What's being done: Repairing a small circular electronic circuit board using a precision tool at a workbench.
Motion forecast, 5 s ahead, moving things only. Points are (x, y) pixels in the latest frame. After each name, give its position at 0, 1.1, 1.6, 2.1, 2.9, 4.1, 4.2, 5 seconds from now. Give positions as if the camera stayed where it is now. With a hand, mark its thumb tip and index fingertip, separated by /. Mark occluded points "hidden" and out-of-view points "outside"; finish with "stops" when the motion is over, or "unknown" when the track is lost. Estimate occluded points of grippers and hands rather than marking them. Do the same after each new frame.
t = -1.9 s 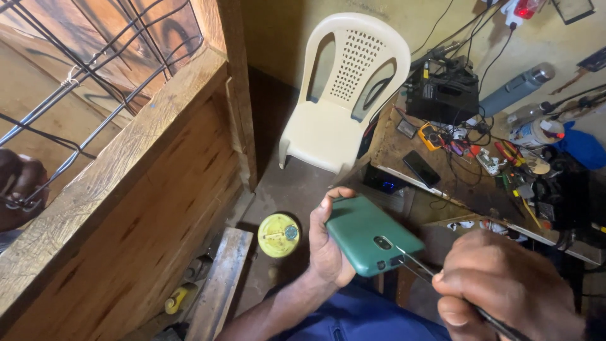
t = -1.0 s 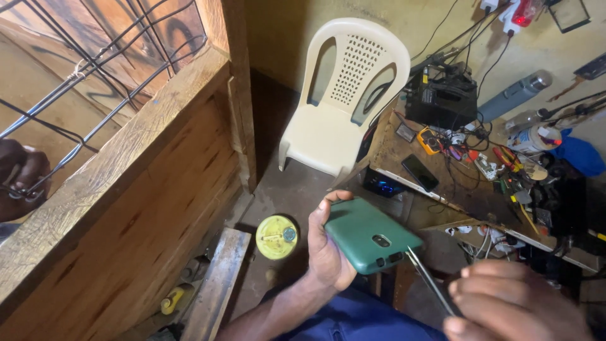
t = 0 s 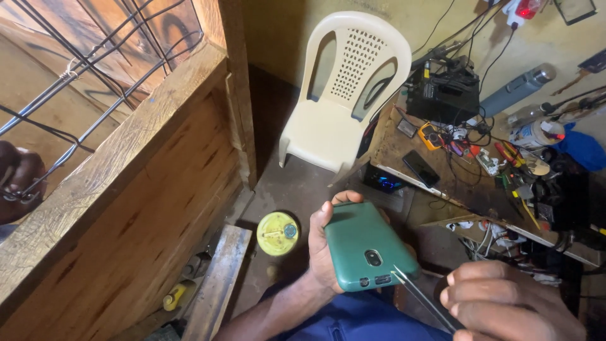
green smartphone: (367, 245) (364, 253) (362, 248) (363, 250) (358, 243) (356, 246) (356, 247) (351, 245)
black metal tweezers: (431, 304) (437, 313) (423, 312) (416, 311) (416, 296) (413, 297) (413, 298) (425, 296)
left hand: (329, 205)/(357, 200) (323, 210)/(352, 199) (328, 204)/(357, 201) (324, 206)/(352, 199) (318, 204)/(344, 197) (327, 205)/(358, 206) (327, 206)/(359, 206) (310, 211)/(340, 211)
right hand: (457, 327)/(459, 310) outside/(458, 315) (472, 337)/(451, 320) (456, 327)/(439, 310) (454, 330)/(438, 310) (455, 323)/(438, 304) (454, 325)/(436, 303) (461, 331)/(454, 298)

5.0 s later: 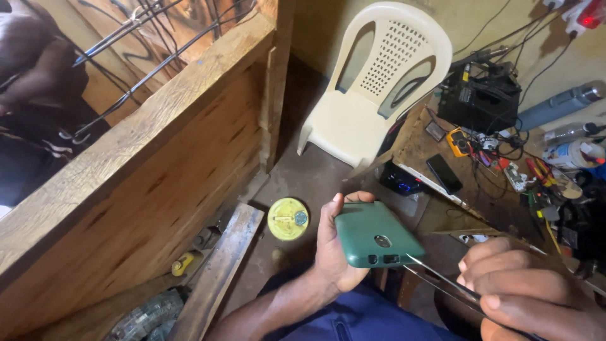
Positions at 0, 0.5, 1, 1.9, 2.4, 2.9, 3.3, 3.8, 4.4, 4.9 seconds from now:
green smartphone: (376, 235) (370, 239) (370, 227) (403, 232) (396, 232) (354, 228) (235, 224) (127, 242) (46, 219) outside
black metal tweezers: (456, 291) (441, 295) (434, 280) (464, 295) (490, 305) (481, 289) (453, 268) (361, 272) (347, 271) (329, 263)
small round device with green circuit board: hidden hidden hidden hidden hidden hidden hidden (172, 252) (134, 259) hidden
left hand: (339, 196)/(369, 200) (328, 201)/(353, 199) (323, 195)/(345, 193) (357, 194)/(386, 201) (355, 192)/(385, 196) (303, 190)/(343, 194) (195, 221)/(237, 206) (103, 270)/(152, 219) (58, 278)/(106, 242) (263, 283)/(279, 264)
right hand: (491, 330)/(489, 297) (463, 335)/(453, 293) (440, 310)/(437, 278) (485, 316)/(484, 310) (534, 330)/(508, 312) (521, 302)/(495, 292) (443, 287)/(414, 259) (346, 284)/(337, 271) (333, 280)/(328, 271) (349, 286)/(314, 246)

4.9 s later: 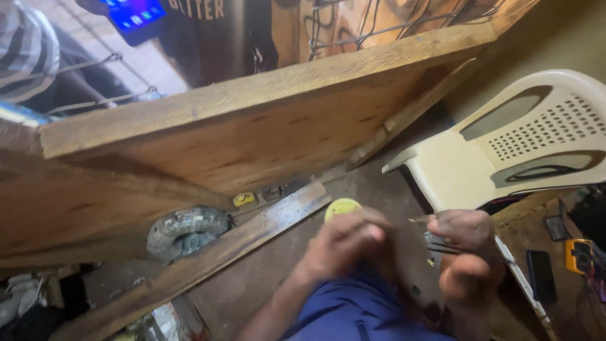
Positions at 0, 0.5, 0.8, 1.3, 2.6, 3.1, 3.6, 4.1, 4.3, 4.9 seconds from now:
black metal tweezers: (452, 247) (498, 283) (518, 302) (444, 289) outside outside outside outside hidden hidden
small round device with green circuit board: hidden hidden hidden (352, 332) outside outside outside hidden hidden hidden
left hand: (377, 231)/(390, 227) (446, 277)/(428, 273) (457, 301)/(453, 298) (369, 322)/(371, 324) outside outside outside unknown
right hand: (473, 272)/(436, 229) (526, 307)/(460, 275) (546, 315)/(477, 289) (424, 303)/(399, 296) outside outside outside outside unknown

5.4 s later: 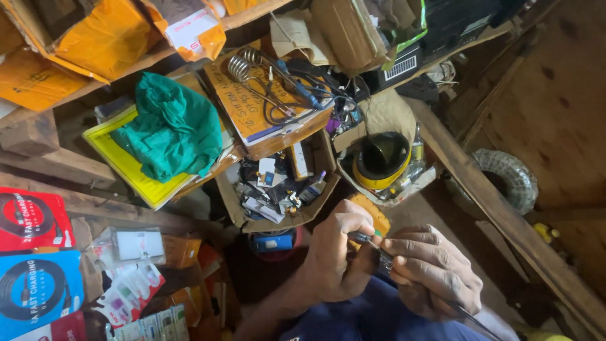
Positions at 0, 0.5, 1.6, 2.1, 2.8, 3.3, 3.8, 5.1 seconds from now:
black metal tweezers: (442, 296) (413, 298) (471, 280) (453, 261) (444, 251) (438, 266) (445, 262) (439, 240)
small round device with green circuit board: (359, 238) (337, 236) (345, 227) (350, 239) (349, 232) (347, 225) (352, 216) (347, 225)
left hand: (374, 243)/(369, 233) (349, 238)/(348, 232) (362, 239)/(356, 222) (366, 251)/(355, 229) (364, 241)/(360, 224) (354, 242)/(365, 210) (346, 229)/(353, 193) (355, 237)/(355, 204)
right hand: (399, 275)/(397, 261) (378, 279)/(364, 260) (418, 264)/(412, 257) (412, 254)/(402, 250) (400, 247)/(391, 238) (391, 249)/(386, 241) (400, 245)/(392, 240) (396, 246)/(387, 233)

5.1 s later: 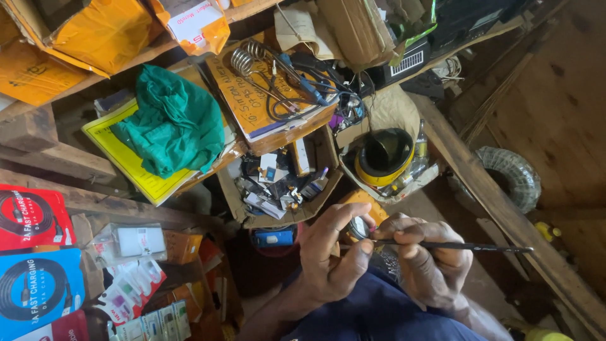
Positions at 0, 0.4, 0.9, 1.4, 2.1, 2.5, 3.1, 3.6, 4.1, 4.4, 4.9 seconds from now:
black metal tweezers: (453, 246) (481, 281) (414, 297) (410, 302) (403, 307) (395, 305) (428, 256) (454, 218) (409, 253) (407, 260) (428, 240)
small round device with green circuit board: (357, 228) (327, 212) (345, 227) (346, 235) (343, 233) (342, 229) (352, 244) (343, 229) (337, 229) (340, 226) (342, 225)
small round black cover: hidden hidden hidden hidden hidden hidden hidden hidden (350, 223) (354, 218) (361, 213)
left hand: (365, 242)/(366, 207) (340, 222)/(327, 187) (360, 234)/(331, 224) (359, 240)/(332, 230) (353, 244)/(328, 231) (356, 257)/(328, 223) (366, 252)/(348, 244) (354, 238)/(339, 230) (342, 242)/(341, 200) (342, 241)/(349, 195) (346, 239)/(356, 198)
right hand: (407, 250)/(398, 237) (433, 260)/(425, 249) (376, 279)/(385, 265) (367, 275)/(377, 266) (359, 274)/(368, 265) (361, 271)/(360, 261) (384, 259)/(383, 243) (408, 222)/(387, 215) (356, 242)/(360, 224) (359, 236)/(367, 220) (373, 220)/(378, 219)

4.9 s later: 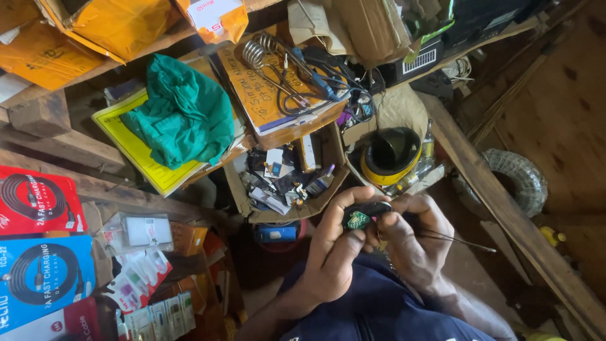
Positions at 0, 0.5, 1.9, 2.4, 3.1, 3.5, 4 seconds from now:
black metal tweezers: (445, 238) (454, 226) (462, 227) (465, 221) (442, 243) (421, 251) (426, 254)
small round device with green circuit board: (357, 220) (356, 222) (360, 231) (354, 231) (348, 233) (351, 235) (355, 234)
small round black cover: (376, 208) (381, 208) (386, 218) (390, 219) (378, 221) hidden hidden
left hand: (360, 234)/(371, 193) (361, 235)/(370, 195) (374, 248)/(376, 210) (364, 245)/(369, 211) (354, 246)/(357, 221) (353, 248)/(364, 216) (357, 243)/(367, 215)
right hand: (388, 216)/(393, 216) (397, 211)/(399, 211) (402, 218)/(403, 223) (402, 213)/(412, 209) (390, 231)/(381, 223) (365, 242)/(363, 222) (368, 241)/(368, 231)

